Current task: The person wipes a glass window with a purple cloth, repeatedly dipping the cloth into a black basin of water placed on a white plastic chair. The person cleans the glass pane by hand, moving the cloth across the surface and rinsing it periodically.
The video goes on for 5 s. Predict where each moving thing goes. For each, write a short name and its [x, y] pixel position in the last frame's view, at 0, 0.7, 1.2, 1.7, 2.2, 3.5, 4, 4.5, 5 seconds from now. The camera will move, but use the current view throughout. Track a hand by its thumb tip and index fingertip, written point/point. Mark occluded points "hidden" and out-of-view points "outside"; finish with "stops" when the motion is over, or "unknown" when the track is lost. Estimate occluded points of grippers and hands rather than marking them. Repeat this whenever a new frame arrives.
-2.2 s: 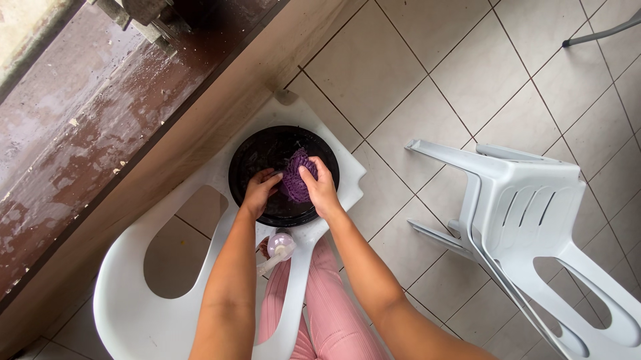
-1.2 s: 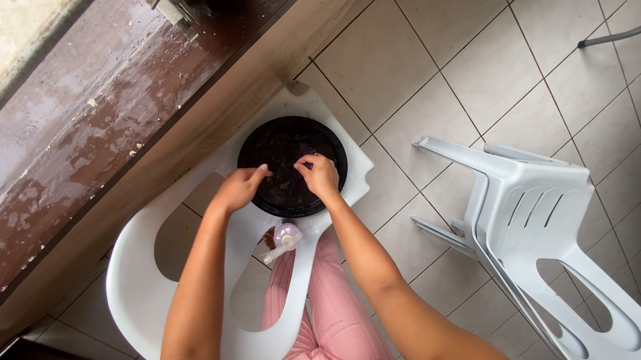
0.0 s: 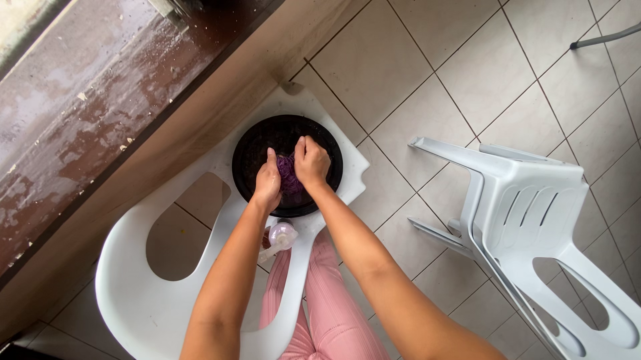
purple cloth: [287, 174] [291, 173] [286, 173] [284, 155] [293, 168] [311, 155] [312, 152] [319, 157] [298, 168]
left hand: [269, 150]/[284, 165] [281, 170]/[274, 157] [295, 176]/[287, 174] [289, 169]/[286, 158] [296, 176]/[288, 175] [304, 163]/[303, 164] [308, 159]/[305, 154] [312, 157]/[310, 164] [263, 164]/[272, 162]
right hand: [300, 139]/[302, 151] [303, 170]/[304, 161] [310, 173]/[306, 165] [303, 163]/[308, 141] [308, 166]/[307, 160] [302, 181]/[303, 181] [311, 178]/[319, 156] [337, 156]/[318, 141] [300, 166]/[300, 152]

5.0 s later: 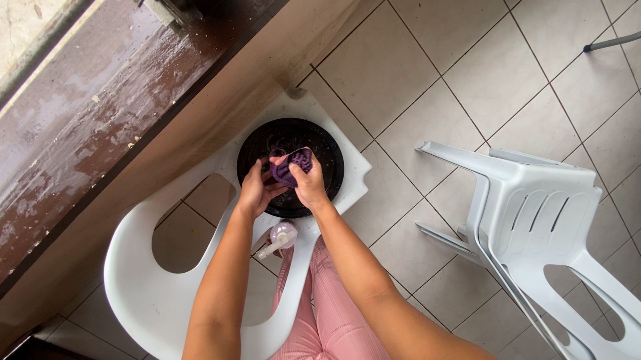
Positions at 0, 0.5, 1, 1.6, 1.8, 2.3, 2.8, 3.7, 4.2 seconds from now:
purple cloth: [290, 167] [287, 180] [278, 171] [286, 177] [278, 173] [279, 182] [269, 197] [241, 236] outside
left hand: [258, 162]/[267, 161] [265, 167]/[266, 150] [269, 157]/[269, 151] [270, 157]/[279, 174] [289, 176]/[292, 187] [306, 210]/[295, 211] [306, 200]/[305, 192] [212, 247]/[202, 228] [43, 348]/[66, 339]
right hand: [290, 164]/[290, 151] [290, 173]/[298, 161] [277, 211]/[267, 212] [295, 155]/[291, 160] [280, 157]/[278, 165] [259, 161]/[269, 172] [248, 174]/[259, 176] [298, 211]/[281, 210] outside/[160, 312]

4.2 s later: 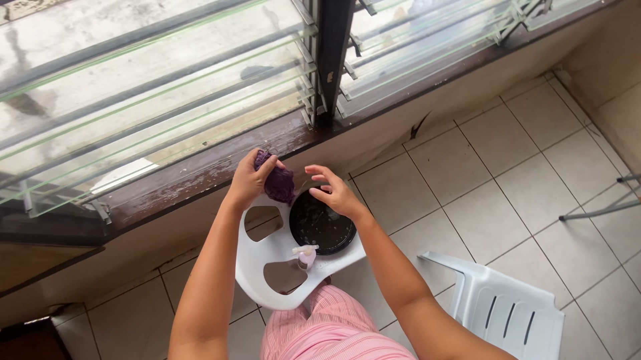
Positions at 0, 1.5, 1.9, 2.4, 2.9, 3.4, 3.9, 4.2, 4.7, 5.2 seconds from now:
purple cloth: [275, 179] [321, 144] [312, 120] [278, 58] [209, 86] [62, 160] [102, 160] [94, 160] [111, 139] [113, 136]
left hand: [274, 158]/[274, 165] [311, 195]/[306, 150] [259, 183]/[262, 172] [205, 164]/[204, 152] [113, 188]/[114, 182] [60, 230]/[77, 203] [114, 203]/[123, 186] [93, 217]/[96, 203] [102, 219]/[108, 215] [120, 197]/[124, 183]
right hand: [310, 192]/[307, 169] [301, 149]/[310, 136] [294, 127]/[310, 108] [254, 76]/[259, 40] [193, 108]/[188, 71] [41, 204]/[17, 163] [127, 179]/[84, 161] [108, 184]/[69, 172] [89, 177]/[95, 133] [98, 162]/[70, 127]

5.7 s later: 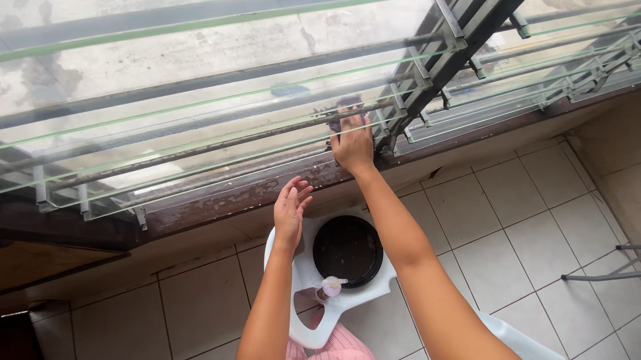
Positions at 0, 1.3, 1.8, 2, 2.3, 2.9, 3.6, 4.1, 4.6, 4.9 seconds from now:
purple cloth: [346, 120] [319, 192] [314, 195] [325, 193] [329, 192] [324, 194] [266, 240] [291, 229] [315, 233] [342, 233]
left hand: [293, 189]/[299, 179] [294, 215]/[294, 216] [301, 210]/[299, 205] [284, 210]/[284, 208] [249, 213]/[248, 211] [238, 277]/[232, 237] [231, 245]/[232, 214] [180, 325]/[176, 301] [271, 258]/[260, 232] [255, 256]/[244, 235]
right hand: [329, 134]/[340, 109] [343, 171]/[322, 159] [340, 176]/[320, 163] [350, 173]/[332, 161] [354, 171]/[336, 160] [347, 173]/[331, 161] [241, 239]/[240, 228] [281, 234]/[267, 207] [309, 247]/[305, 200] [336, 238]/[322, 197]

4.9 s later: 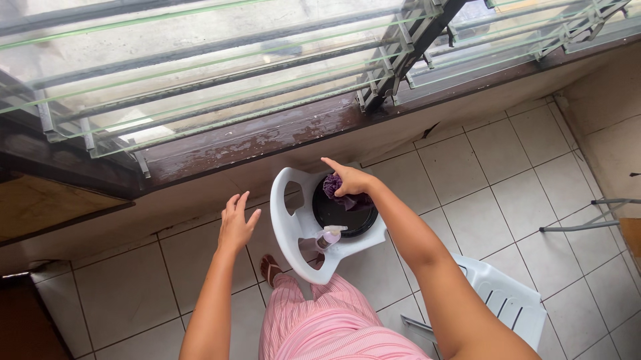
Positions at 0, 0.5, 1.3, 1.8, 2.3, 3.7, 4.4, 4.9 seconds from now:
purple cloth: [343, 191] [342, 190] [371, 172] [361, 164] [334, 144] [145, 99] [342, 65] [221, 96]
left hand: [259, 212]/[248, 192] [321, 176]/[318, 167] [273, 220]/[261, 203] [257, 192]/[247, 171] [274, 184]/[272, 196] [256, 227]/[245, 215] [246, 218]/[246, 212] [254, 218]/[242, 205]
right hand: [338, 196]/[323, 156] [342, 198]/[306, 156] [369, 170]/[362, 128] [369, 156]/[345, 115] [345, 133]/[345, 114] [132, 140]/[113, 101] [332, 85]/[343, 59] [201, 124]/[200, 83]

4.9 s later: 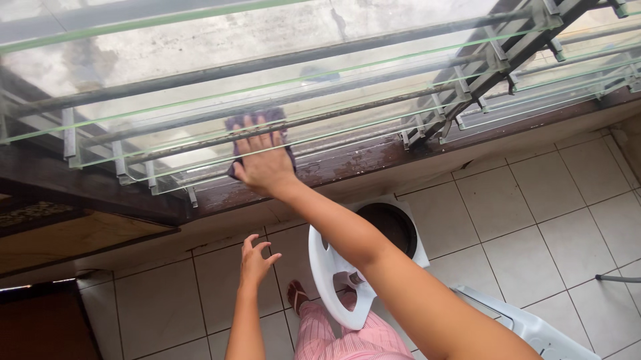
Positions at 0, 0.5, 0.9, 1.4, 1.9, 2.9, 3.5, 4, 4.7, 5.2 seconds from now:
purple cloth: [258, 137] [186, 150] [304, 125] [355, 110] [357, 107] [354, 105] [301, 120] [206, 141] [316, 117] [372, 102]
left hand: [280, 253]/[268, 238] [268, 236]/[252, 220] [282, 216]/[265, 183] [316, 224]/[293, 175] [297, 196]/[296, 184] [220, 192]/[232, 176] [208, 203]/[210, 188] [203, 214]/[195, 194] [264, 184]/[265, 170] [232, 173]/[232, 154]
right hand: [236, 165]/[239, 124] [195, 175]/[166, 159] [308, 144]/[292, 129] [361, 129]/[343, 114] [360, 130]/[343, 112] [356, 129]/[340, 109] [286, 163]/[280, 114] [214, 163]/[186, 143] [325, 145]/[304, 112] [362, 131]/[364, 89]

